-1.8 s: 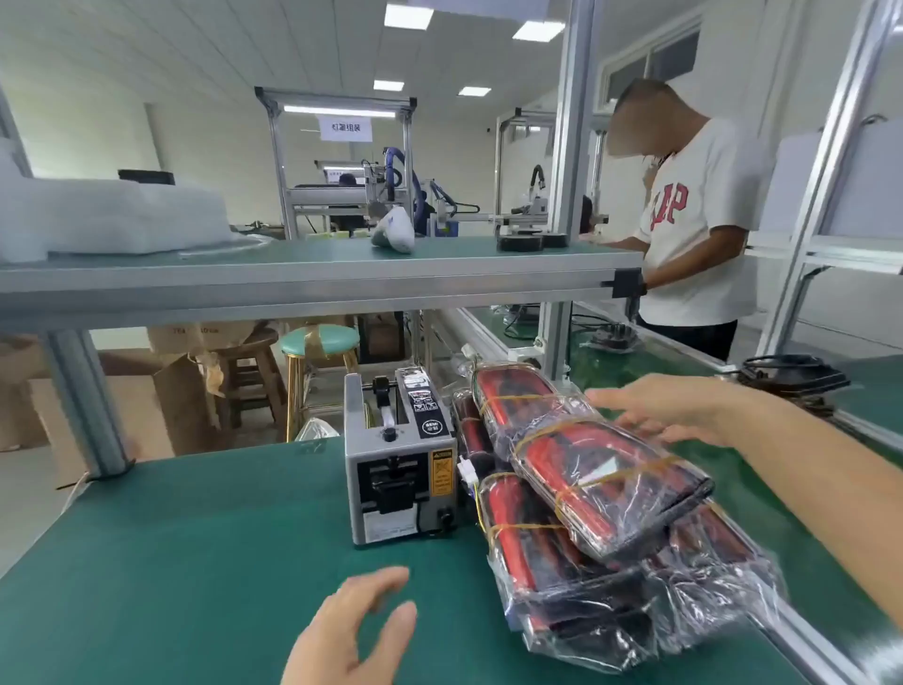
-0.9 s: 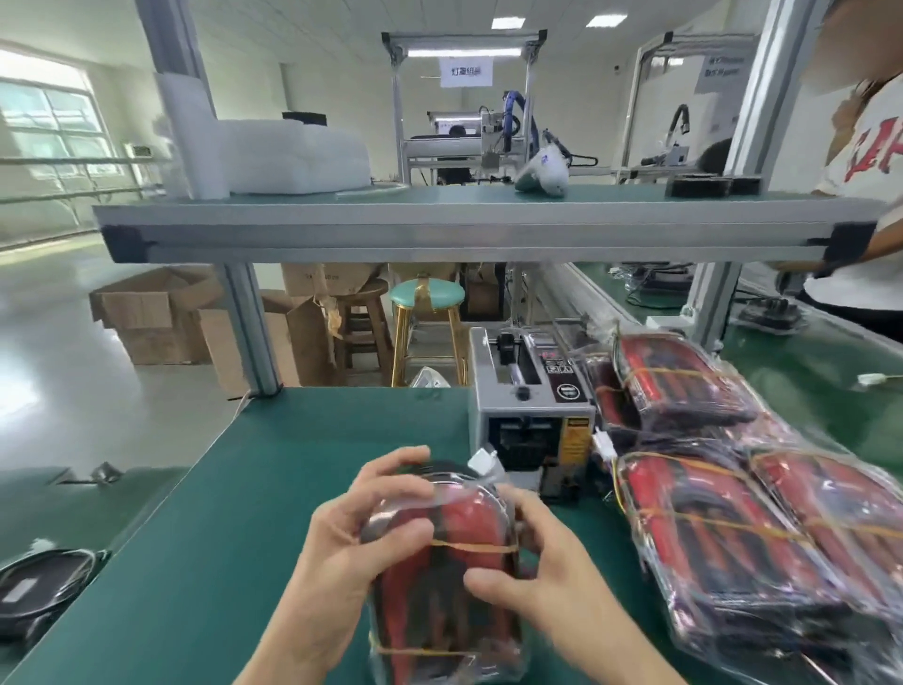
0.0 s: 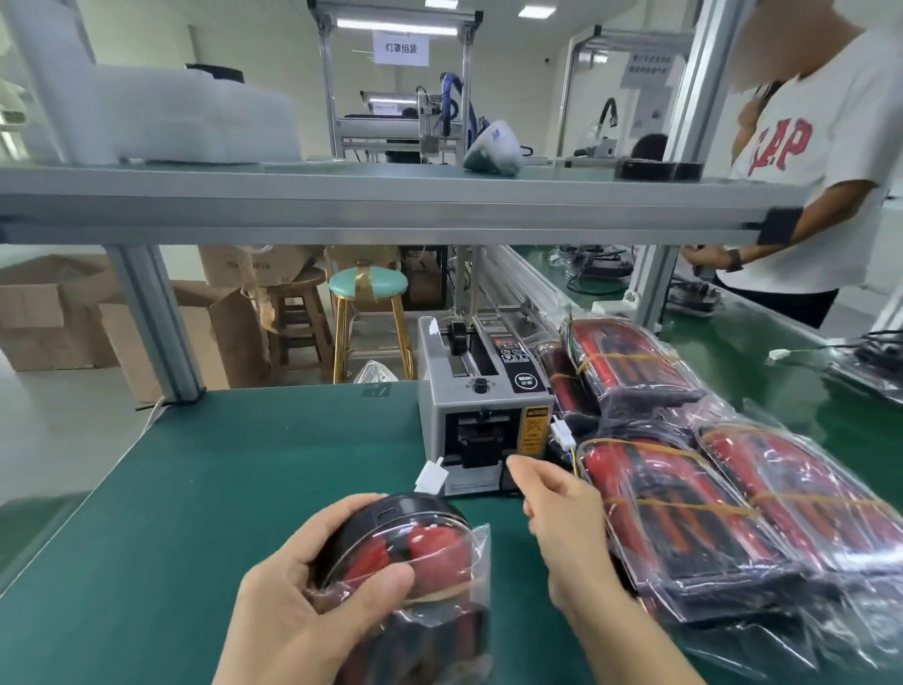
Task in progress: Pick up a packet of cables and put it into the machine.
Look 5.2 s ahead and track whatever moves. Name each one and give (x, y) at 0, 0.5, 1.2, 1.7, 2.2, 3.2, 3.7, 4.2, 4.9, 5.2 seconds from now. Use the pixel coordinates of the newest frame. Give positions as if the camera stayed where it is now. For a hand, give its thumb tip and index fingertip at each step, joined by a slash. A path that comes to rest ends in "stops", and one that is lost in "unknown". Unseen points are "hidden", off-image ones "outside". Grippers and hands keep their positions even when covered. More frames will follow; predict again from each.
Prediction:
red and black packet in clear plastic with rubber bands: (409, 600) (379, 610) (381, 614) (367, 638) (379, 657) (391, 666) (392, 662) (396, 664) (396, 666) (388, 673)
small piece of black tape: hidden (487, 435) (478, 430) (379, 590) (382, 603) (391, 610) (391, 610) (400, 610) (399, 605) (394, 606)
left hand: (414, 611)/(406, 516) (402, 640)/(375, 542) (402, 648)/(381, 541) (441, 679)/(361, 560) (479, 666)/(365, 614) outside/(411, 611) (435, 600)/(404, 564) (478, 678)/(397, 611) (471, 667)/(433, 620) outside/(399, 609)
right hand: (512, 460)/(506, 452) (495, 434)/(497, 439) (483, 431)/(516, 446) (357, 638)/(388, 643) (388, 614)/(390, 636) (394, 622)/(400, 648) (430, 594)/outside (406, 628)/(414, 652) (391, 611)/(405, 549) (400, 563)/(394, 572)

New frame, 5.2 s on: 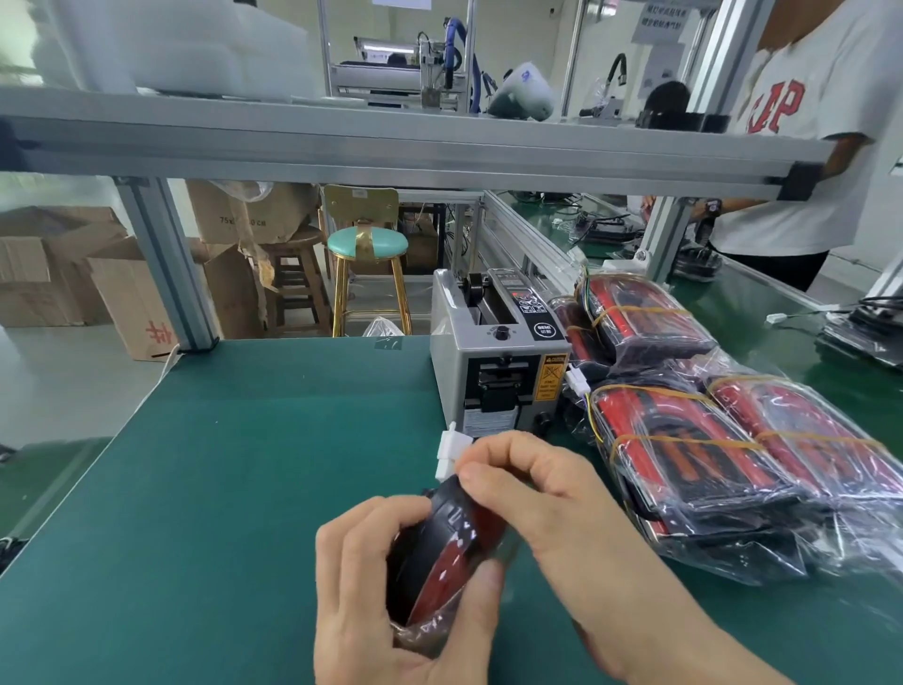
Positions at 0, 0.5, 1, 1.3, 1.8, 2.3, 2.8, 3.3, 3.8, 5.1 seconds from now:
red and black packet in clear plastic with rubber bands: (444, 565) (419, 569) (420, 535) (434, 544) (427, 543) (424, 542) (447, 538) (430, 537) (454, 528) (426, 556)
left hand: (526, 578)/(467, 502) (398, 549)/(387, 484) (403, 597)/(348, 467) (396, 543)/(384, 521) (365, 522)/(366, 515) (411, 557)/(374, 475) (423, 549)/(390, 463) (413, 524)/(394, 471) (420, 551)/(424, 488) (448, 579)/(415, 512)
right hand: (453, 474)/(449, 480) (450, 646)/(411, 544) (448, 549)/(427, 483) (453, 575)/(431, 493) (432, 567)/(421, 483) (410, 504)/(398, 490) (409, 465)/(430, 477) (450, 516)/(434, 498) (530, 412)/(523, 409) (421, 487)/(416, 492)

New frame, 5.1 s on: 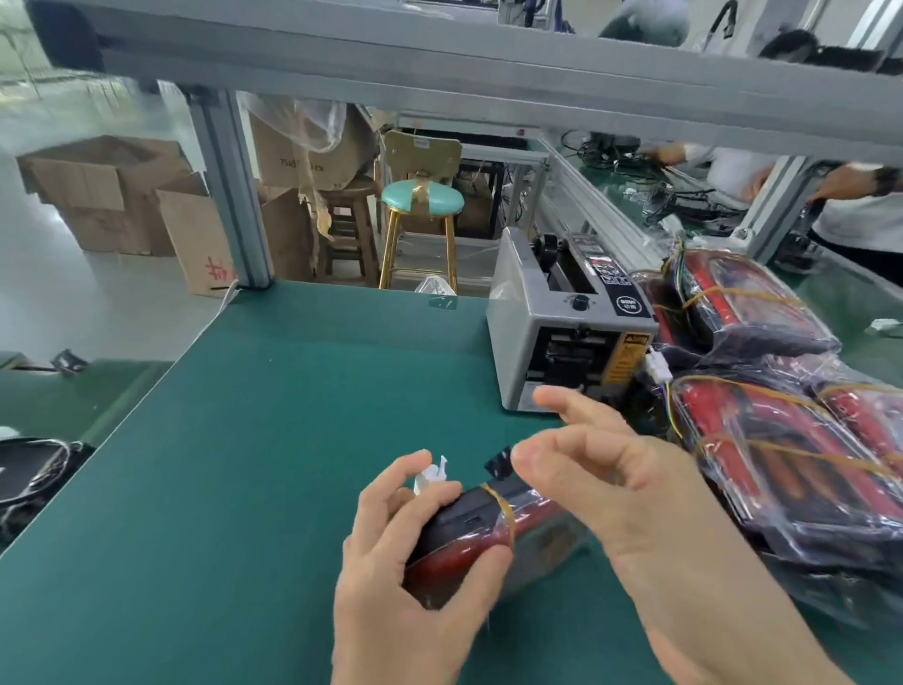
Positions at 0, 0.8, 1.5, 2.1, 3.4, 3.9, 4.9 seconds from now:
red and black packet in clear plastic with rubber bands: (491, 537) (494, 542) (502, 548) (497, 551) (520, 526) (510, 528) (528, 522)
small piece of black tape: (499, 462) (484, 547) (484, 551) (481, 556) hidden hidden hidden
left hand: (513, 566)/(480, 487) (548, 565)/(464, 540) (541, 567)/(492, 553) (542, 579)/(477, 550) (516, 559)/(515, 515) (568, 453)/(569, 423) (581, 505)/(600, 433)
right hand: (513, 468)/(497, 469) (488, 541)/(487, 553) (488, 550)/(498, 580) (481, 548)/(481, 563) (581, 557)/(558, 439) (524, 532)/(517, 439) (581, 469)/(579, 487)

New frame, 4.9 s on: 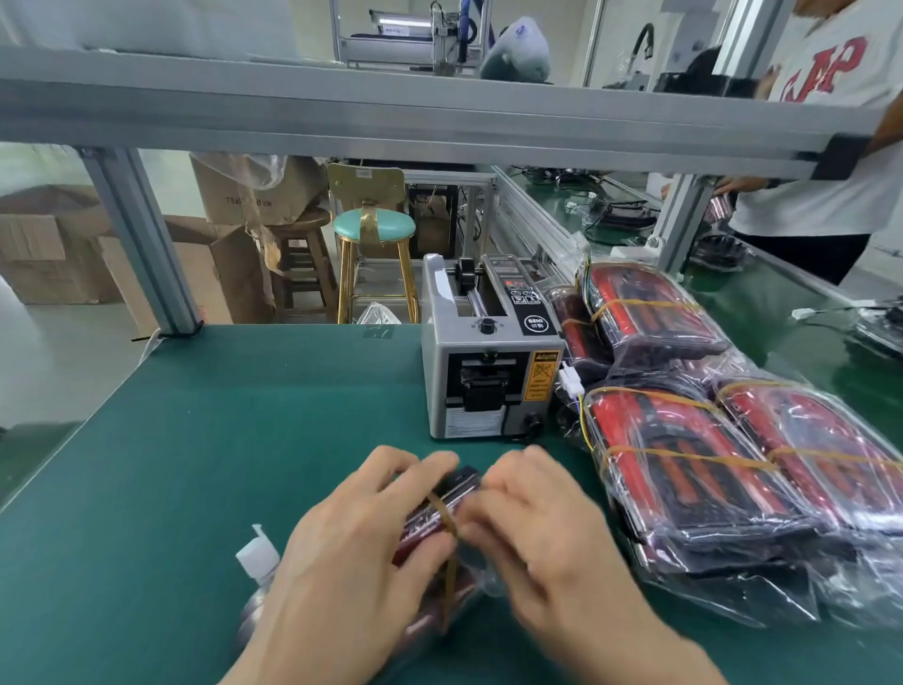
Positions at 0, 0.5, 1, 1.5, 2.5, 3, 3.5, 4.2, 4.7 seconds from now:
red and black packet in clear plastic with rubber bands: (409, 565) (411, 539) (406, 549) (400, 552) (407, 582) (408, 579) (409, 578) (416, 580) (418, 583)
small piece of black tape: hidden hidden (487, 377) (488, 386) (475, 506) (470, 503) (474, 504) (494, 512) hidden
left hand: (464, 540)/(480, 463) (445, 523)/(461, 521) (447, 525)/(463, 525) (446, 530)/(459, 529) (470, 625)/(457, 508) (482, 612)/(480, 513) (477, 624)/(462, 540) (477, 616)/(489, 543) (474, 630)/(474, 539)
right hand: (461, 502)/(468, 519) (502, 390)/(502, 386) (493, 371)/(499, 373) (487, 393)/(501, 415) (478, 499)/(476, 515) (471, 501)/(473, 517) (475, 502)/(482, 520) (500, 497)/(518, 483) (458, 507)/(471, 524)

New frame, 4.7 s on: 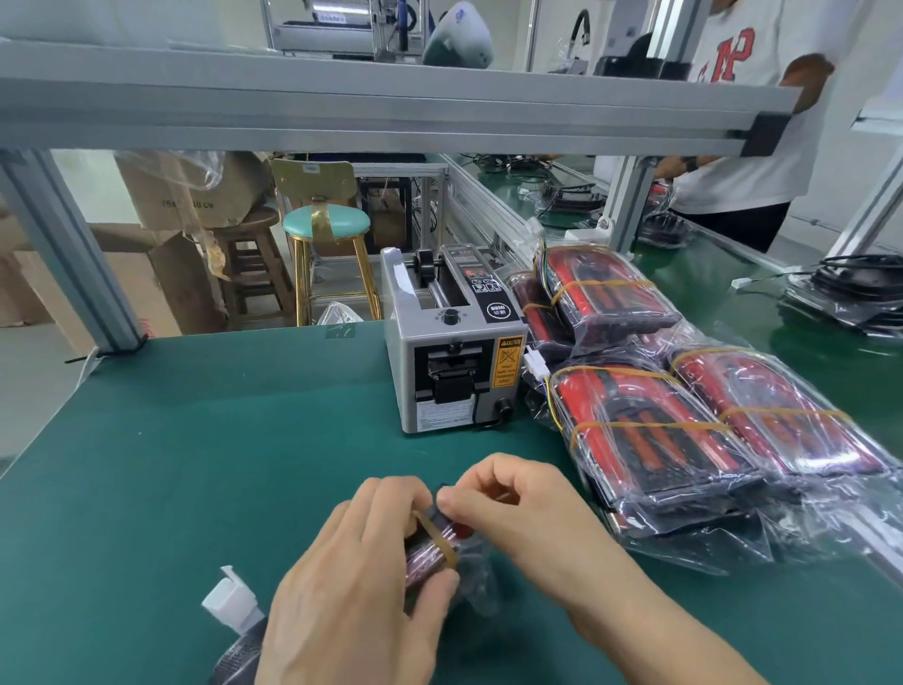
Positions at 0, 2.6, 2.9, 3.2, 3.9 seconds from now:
red and black packet in clear plastic with rubber bands: (402, 582) (363, 560) (362, 553) (397, 530) (417, 527)
small piece of black tape: hidden (453, 366) (453, 362) (417, 425) (428, 490)
left hand: (461, 620)/(454, 530) (392, 598)/(346, 491) (418, 584)/(349, 485) (429, 556)/(384, 493) (453, 522)/(413, 474)
right hand: (435, 500)/(450, 515) (464, 366)/(487, 377) (451, 366)/(475, 375) (413, 443)/(404, 441) (436, 489)/(440, 507)

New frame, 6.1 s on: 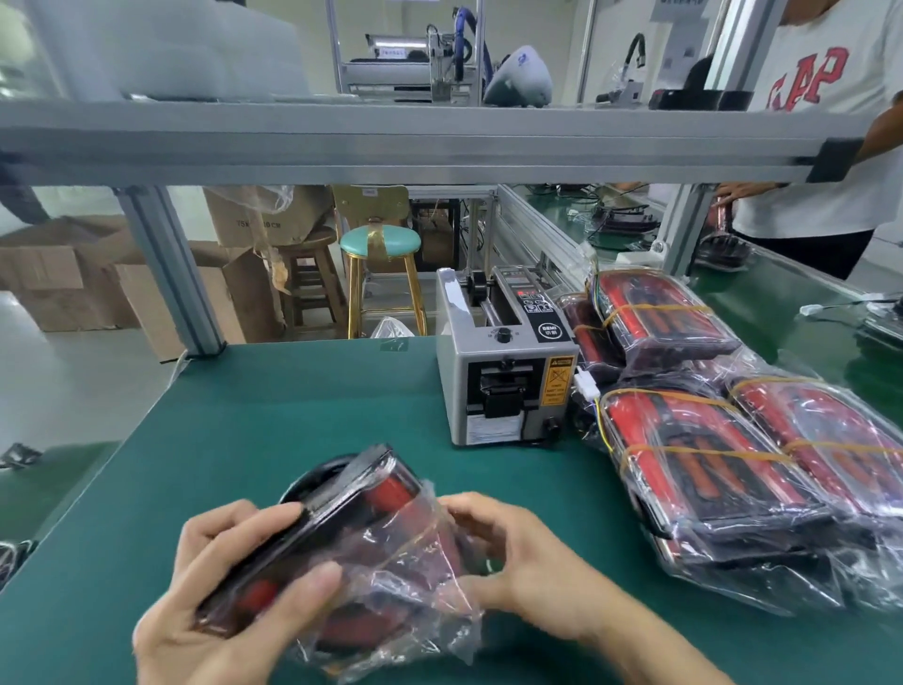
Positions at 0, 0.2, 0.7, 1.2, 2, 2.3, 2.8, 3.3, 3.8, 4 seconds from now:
red and black packet in clear plastic with rubber bands: (350, 568) (396, 540) (394, 525) (402, 523) (395, 538) (368, 548) (365, 554) (373, 550) (368, 556) (366, 554)
small piece of black tape: hidden hidden hidden (505, 384) (361, 502) (349, 548) (350, 557) (358, 558) (352, 556) (350, 562)
left hand: (360, 573)/(324, 516) (285, 605)/(278, 513) (388, 554)/(352, 482) (386, 569)/(364, 492) (429, 553)/(370, 505) (418, 580)/(353, 507) (409, 586)/(337, 558) (413, 572)/(367, 563) (409, 583)/(327, 553) (411, 583)/(332, 560)
right hand: (429, 603)/(414, 509) (439, 554)/(419, 473) (488, 465)/(485, 428) (511, 381)/(525, 400) (364, 497)/(361, 519) (354, 532)/(350, 551) (357, 546)/(354, 563) (359, 556)/(357, 561) (358, 532)/(352, 551) (356, 543)/(354, 559)

